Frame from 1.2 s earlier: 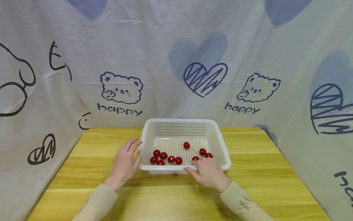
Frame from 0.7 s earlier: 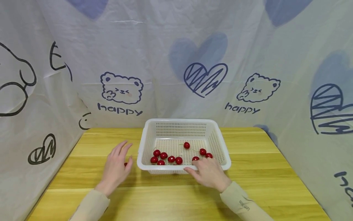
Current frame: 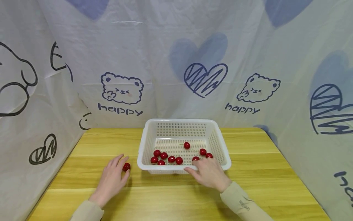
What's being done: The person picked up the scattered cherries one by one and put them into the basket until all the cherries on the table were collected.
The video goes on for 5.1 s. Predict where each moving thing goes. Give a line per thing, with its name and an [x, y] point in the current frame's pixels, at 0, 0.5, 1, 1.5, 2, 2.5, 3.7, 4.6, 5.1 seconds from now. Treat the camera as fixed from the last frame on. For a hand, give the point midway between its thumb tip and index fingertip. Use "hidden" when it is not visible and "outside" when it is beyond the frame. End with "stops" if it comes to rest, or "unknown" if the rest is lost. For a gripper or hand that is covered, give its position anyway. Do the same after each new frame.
red cherry: [126, 167] [126, 167] [126, 167] [127, 166] [127, 174] [127, 177] [126, 168] [141, 147] [152, 146]
left hand: [130, 161] [133, 170] [134, 171] [135, 168] [134, 170] [133, 173] [132, 166] [146, 146] [156, 144]

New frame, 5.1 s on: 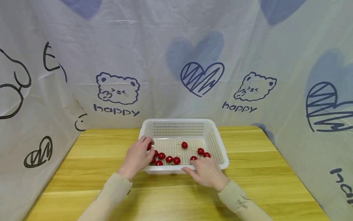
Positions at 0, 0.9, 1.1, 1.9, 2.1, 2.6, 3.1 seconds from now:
red cherry: [149, 146] [155, 148] [156, 148] [160, 150] [161, 150] [164, 160] [164, 160]
left hand: [153, 145] [159, 145] [159, 146] [163, 149] stops

